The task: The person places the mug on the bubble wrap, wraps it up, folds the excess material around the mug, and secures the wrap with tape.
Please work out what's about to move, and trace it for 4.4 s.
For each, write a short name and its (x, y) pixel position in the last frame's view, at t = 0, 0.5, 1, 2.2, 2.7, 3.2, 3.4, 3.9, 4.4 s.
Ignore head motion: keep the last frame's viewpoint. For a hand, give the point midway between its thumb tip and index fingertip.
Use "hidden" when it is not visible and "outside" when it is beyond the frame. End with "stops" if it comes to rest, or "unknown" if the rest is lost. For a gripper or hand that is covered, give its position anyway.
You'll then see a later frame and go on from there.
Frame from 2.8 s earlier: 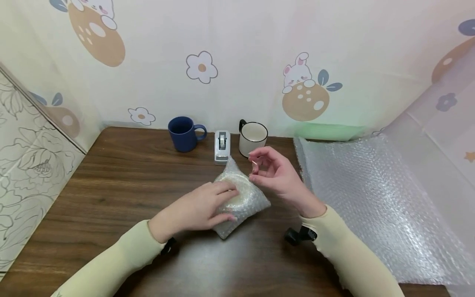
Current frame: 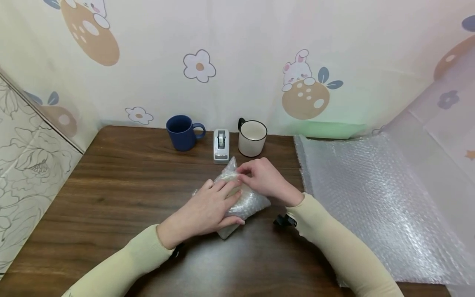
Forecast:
cream mug wrapped in bubble wrap: (240, 198) (240, 198) (235, 195) (160, 179) (116, 174) (115, 175) (115, 174) (111, 175) (107, 179)
clear bubble wrap sheet: (376, 205) (376, 205) (376, 205) (376, 205) (379, 210) (383, 206) (389, 208) (389, 207) (390, 198)
left hand: (250, 209) (251, 207) (246, 209) (170, 187) (127, 181) (125, 181) (126, 180) (146, 178) (173, 189)
right hand: (244, 176) (252, 174) (286, 184) (322, 200) (330, 208) (350, 202) (369, 194) (367, 203) (378, 183)

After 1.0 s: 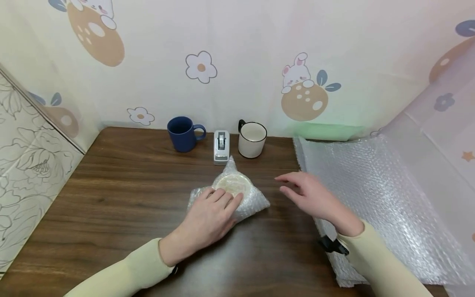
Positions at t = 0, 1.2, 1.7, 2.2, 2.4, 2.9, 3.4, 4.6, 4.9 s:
cream mug wrapped in bubble wrap: (235, 195) (161, 179) (117, 174) (116, 175) (116, 174) (112, 175) (109, 179) stops
clear bubble wrap sheet: (375, 206) (375, 206) (377, 209) (380, 205) (386, 207) (387, 206) (387, 196) (233, 216) (222, 214)
left hand: (246, 208) (171, 187) (128, 181) (126, 180) (127, 180) (147, 178) (174, 189) (189, 190) (177, 190)
right hand: (286, 185) (321, 201) (329, 208) (348, 202) (367, 194) (365, 203) (376, 183) (249, 270) (257, 269)

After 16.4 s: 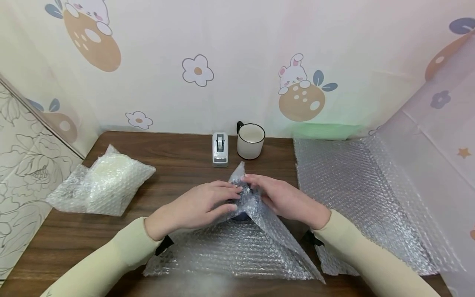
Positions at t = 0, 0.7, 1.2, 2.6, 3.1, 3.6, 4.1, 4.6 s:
clear bubble wrap sheet: (239, 233) (239, 232) (239, 232) (240, 231) (251, 223) stops
left hand: (246, 203) (233, 208) (239, 211) (215, 232) (231, 209) (234, 191) (238, 200) (243, 205)
right hand: (260, 189) (262, 195) (261, 200) (262, 209) (262, 209) (262, 203) (261, 204) (257, 207)

